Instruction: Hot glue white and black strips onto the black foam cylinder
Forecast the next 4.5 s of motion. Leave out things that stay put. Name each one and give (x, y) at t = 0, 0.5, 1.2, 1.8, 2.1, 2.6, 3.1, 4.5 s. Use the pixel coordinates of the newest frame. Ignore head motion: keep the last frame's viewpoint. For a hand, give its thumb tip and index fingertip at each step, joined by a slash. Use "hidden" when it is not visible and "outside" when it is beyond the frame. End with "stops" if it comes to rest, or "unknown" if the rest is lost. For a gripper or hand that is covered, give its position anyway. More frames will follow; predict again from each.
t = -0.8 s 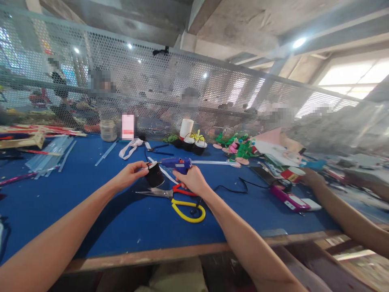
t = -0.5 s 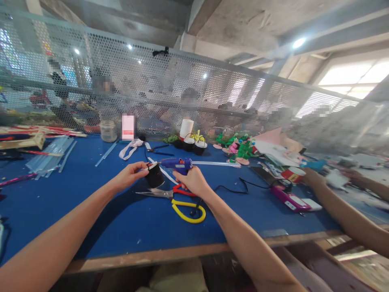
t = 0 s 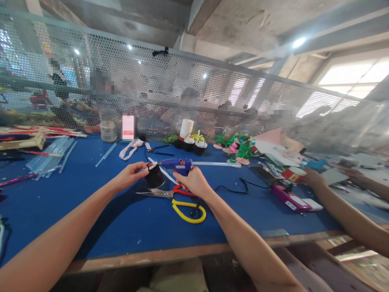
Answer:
black foam cylinder with white top: (154, 176) (155, 176) (157, 180) (159, 180) (160, 182) (158, 182) (154, 185) (154, 176)
blue hot glue gun: (179, 165) (190, 158) (193, 171) (193, 171) (193, 171) (193, 171) (193, 171) (198, 146)
left hand: (151, 171)/(145, 174) (153, 172)/(147, 174) (157, 180)/(157, 183) (156, 173)/(152, 176) (154, 173)/(150, 176) (151, 172)/(149, 175) (158, 176)/(156, 175) (152, 170)/(147, 174)
right hand: (174, 173)/(179, 182) (187, 163)/(190, 167) unknown

